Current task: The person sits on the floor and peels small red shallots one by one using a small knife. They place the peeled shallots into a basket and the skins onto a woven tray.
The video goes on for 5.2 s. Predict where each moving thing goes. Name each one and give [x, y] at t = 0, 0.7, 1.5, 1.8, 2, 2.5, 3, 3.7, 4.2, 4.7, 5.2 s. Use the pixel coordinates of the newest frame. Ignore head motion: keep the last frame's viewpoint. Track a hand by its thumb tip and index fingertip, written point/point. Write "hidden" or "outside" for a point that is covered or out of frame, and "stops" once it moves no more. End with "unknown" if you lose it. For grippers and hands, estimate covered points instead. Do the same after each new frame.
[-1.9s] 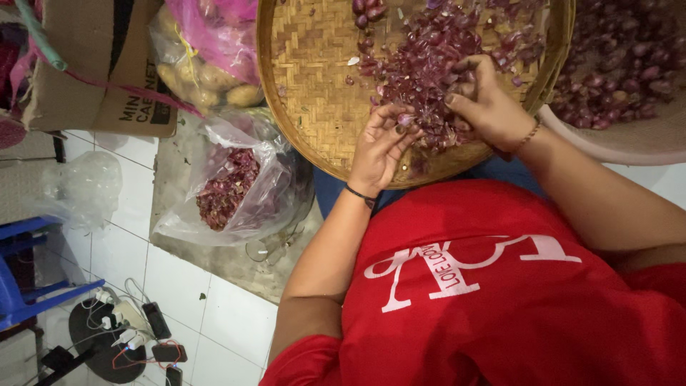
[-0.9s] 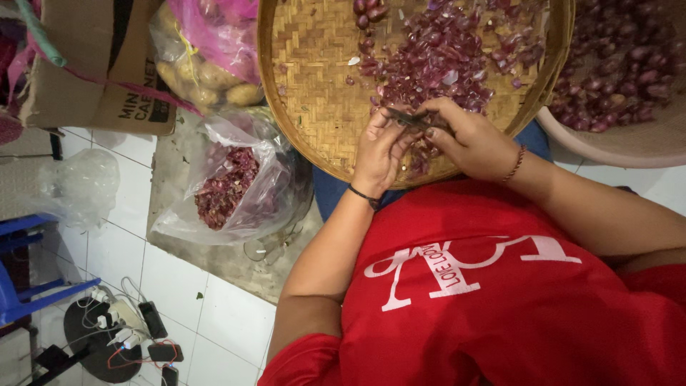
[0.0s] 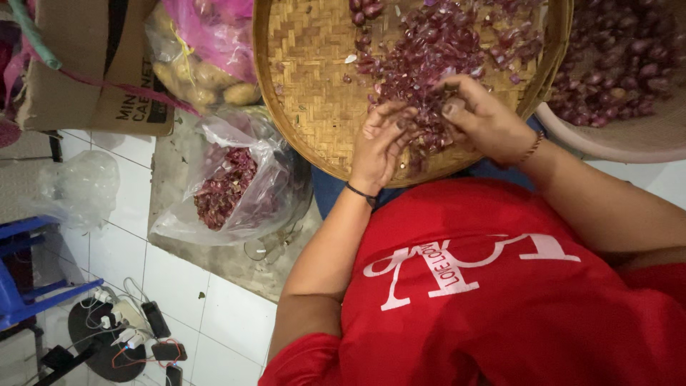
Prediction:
small dark knife: [439, 99] [423, 112] [422, 112] [410, 121] [410, 119] [438, 104] [408, 123] [435, 105] outside [468, 26] [395, 97]
small red shallot: [362, 43] [362, 43] [362, 43] [362, 43] [362, 43] [362, 43] [362, 43] [362, 43] [362, 42] [361, 41] [374, 95]
left hand: [400, 124]/[400, 108] [400, 121]/[404, 107] [400, 124]/[402, 109] [399, 121]/[402, 105] [399, 122]/[403, 107] [399, 122]/[394, 108] [400, 123]/[390, 102] [403, 125]/[400, 109] [350, 37]/[344, 23] [366, 40]/[362, 23] [389, 98]/[386, 77]
right hand: [448, 112]/[437, 95] [430, 130]/[415, 108] [437, 126]/[420, 108] [429, 136]/[416, 109] [431, 134]/[417, 112] [440, 116]/[428, 97] [429, 138]/[419, 105] [434, 132]/[435, 107] outside [474, 55]/[458, 36] [415, 113]/[408, 69]

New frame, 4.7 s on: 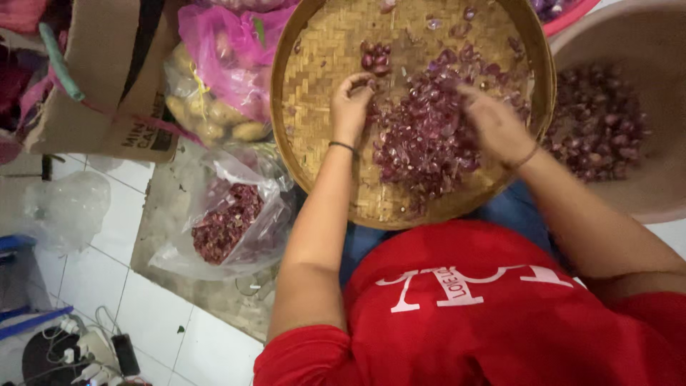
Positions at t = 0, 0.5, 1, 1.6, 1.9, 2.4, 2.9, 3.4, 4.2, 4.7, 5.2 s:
small dark knife: [464, 81] [400, 134] [405, 133] [407, 132] [408, 136] [442, 111] [409, 142] [409, 142] [419, 144] [421, 141] [435, 133]
small red shallot: [372, 85] [383, 129] [401, 140] [404, 141] stops
left hand: [374, 85]/[371, 71] [393, 135]/[391, 117] [405, 142]/[400, 130] [408, 146]/[403, 135] [408, 148]/[407, 126] [400, 146]/[400, 130] [404, 146]/[395, 135] [404, 148]/[397, 135] [408, 149]/[400, 130] [403, 146]/[399, 131] [397, 146]/[397, 134]
right hand: [468, 105]/[454, 88] [416, 148]/[413, 111] [419, 150]/[418, 127] [421, 148]/[421, 130] [419, 151]/[418, 134] [440, 129]/[442, 108] [428, 160]/[421, 130] [428, 160]/[420, 132] [430, 158]/[416, 140] [430, 155]/[419, 136] [436, 146]/[429, 124]

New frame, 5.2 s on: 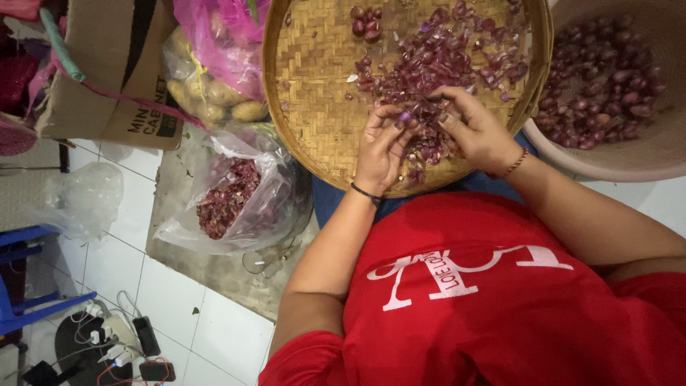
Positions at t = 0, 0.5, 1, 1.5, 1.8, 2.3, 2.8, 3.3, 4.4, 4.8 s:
small dark knife: [437, 106] [444, 105] [430, 114] outside [422, 52] [391, 65] [399, 77] [390, 126] [398, 125] [426, 104]
small red shallot: [406, 117] [378, 111] [417, 118] hidden hidden hidden hidden hidden hidden hidden
small red shallot: [372, 34] [372, 34] [372, 34] [387, 57] [396, 70] [368, 88] [358, 108] [379, 125] [396, 121] [403, 124]
left hand: [398, 122]/[397, 110] [372, 118]/[367, 108] [422, 126]/[421, 113] [392, 41]/[389, 23] [397, 90]/[398, 79] [364, 98]/[357, 91] [360, 115]/[354, 100] [388, 127]/[386, 113] [403, 134]/[398, 113] [398, 130]/[397, 114]
right hand: [439, 120]/[431, 97] [450, 118]/[442, 97] [430, 136]/[428, 114] outside [412, 85]/[411, 37] [383, 75]/[382, 67] [419, 87]/[407, 64] [414, 138]/[402, 108] [415, 138]/[407, 127] [430, 114]/[424, 108]

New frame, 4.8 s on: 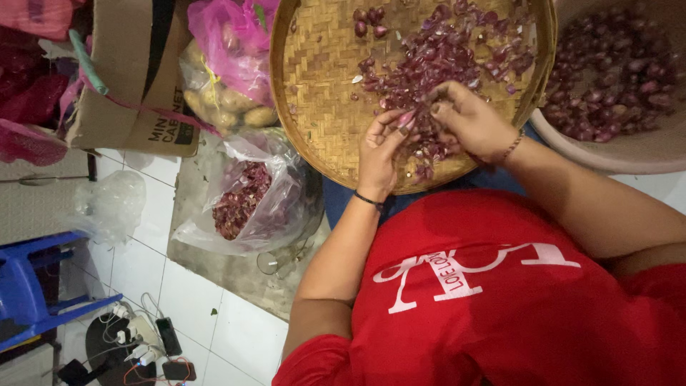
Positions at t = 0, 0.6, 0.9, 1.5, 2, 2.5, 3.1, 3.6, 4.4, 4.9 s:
small dark knife: [431, 100] [427, 106] [428, 104] [408, 104] [415, 113] [407, 125] [414, 121] [416, 117] [418, 115] [419, 113]
small red shallot: [406, 119] [409, 121] [406, 120] [392, 123] [388, 116] [395, 119] [397, 118] [397, 121] stops
left hand: [404, 127]/[403, 110] [398, 124]/[401, 112] [401, 128]/[402, 111] [391, 125]/[391, 112] [383, 120]/[386, 108] [389, 123]/[393, 112] [391, 124]/[395, 110] [396, 126]/[392, 109] [399, 125]/[393, 107] [398, 127]/[403, 107]
right hand: [436, 109]/[429, 104] [433, 128]/[426, 103] [416, 123]/[409, 108] [401, 128]/[396, 109] [432, 130]/[421, 102] [423, 140]/[410, 113] [426, 135]/[409, 116] [425, 131]/[413, 111] [426, 130]/[415, 108] [427, 130]/[418, 107]

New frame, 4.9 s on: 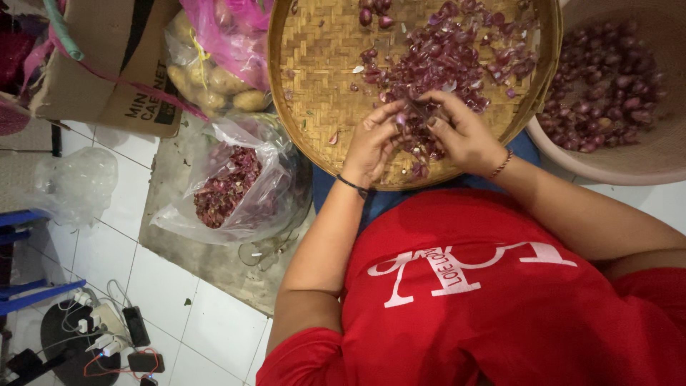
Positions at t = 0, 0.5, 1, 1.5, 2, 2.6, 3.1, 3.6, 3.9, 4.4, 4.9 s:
small dark knife: [422, 108] [432, 112] [420, 115] [438, 137] [430, 123] [419, 106] [408, 118] [421, 121] [426, 118] [413, 131] [423, 127]
small red shallot: [401, 118] [388, 115] [412, 122] [430, 145] hidden hidden hidden hidden hidden hidden hidden
small pink shallot clove: [333, 138] [333, 138] [333, 138] [333, 138] [355, 128] [385, 114] [389, 117] [410, 115] stops
left hand: [399, 122]/[405, 102] [388, 116]/[386, 109] [406, 123]/[403, 116] [431, 147]/[432, 142] [339, 143]/[334, 127] [382, 120]/[386, 109] [396, 126]/[396, 115] [403, 124]/[409, 106] stops
right hand: [429, 126]/[421, 102] [445, 123]/[434, 102] [429, 130]/[424, 106] [440, 156]/[434, 136] [511, 57]/[508, 41] [435, 122]/[424, 99] [427, 135]/[420, 113] [430, 132]/[421, 122] [436, 123]/[429, 116] [432, 144]/[417, 120] [433, 137]/[418, 121]

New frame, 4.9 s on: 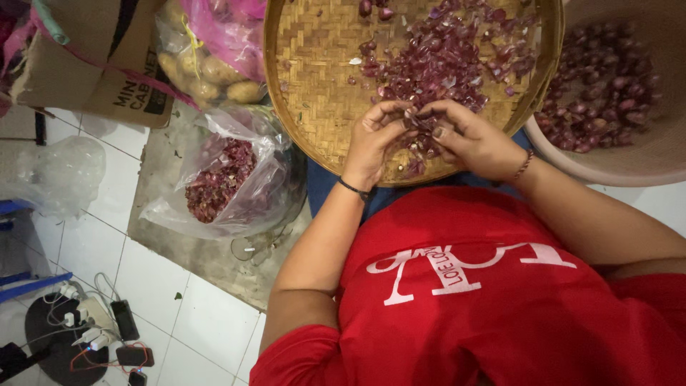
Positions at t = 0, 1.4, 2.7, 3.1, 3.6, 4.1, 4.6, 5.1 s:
small dark knife: [424, 123] [423, 119] [442, 109] [440, 121] [438, 115] [436, 110] [433, 104] [422, 119]
small pink shallot clove: [409, 114] [409, 115] [410, 115] [421, 132] hidden hidden hidden hidden
small red shallot: [385, 13] [385, 13] [385, 13] [385, 13] [385, 13] [401, 18] [438, 91] [414, 111]
left hand: [404, 121]/[407, 105] [408, 120]/[401, 103] [404, 121]/[406, 103] [410, 134]/[413, 129] [377, 70]/[382, 55] [392, 30]/[392, 13] [415, 103]/[413, 86] [406, 112]/[406, 99]
right hand: [435, 134]/[420, 117] [431, 138]/[422, 110] [450, 124]/[441, 107] [433, 146]/[435, 110] outside [492, 104]/[484, 74] [450, 124]/[445, 92] [438, 137]/[433, 101]

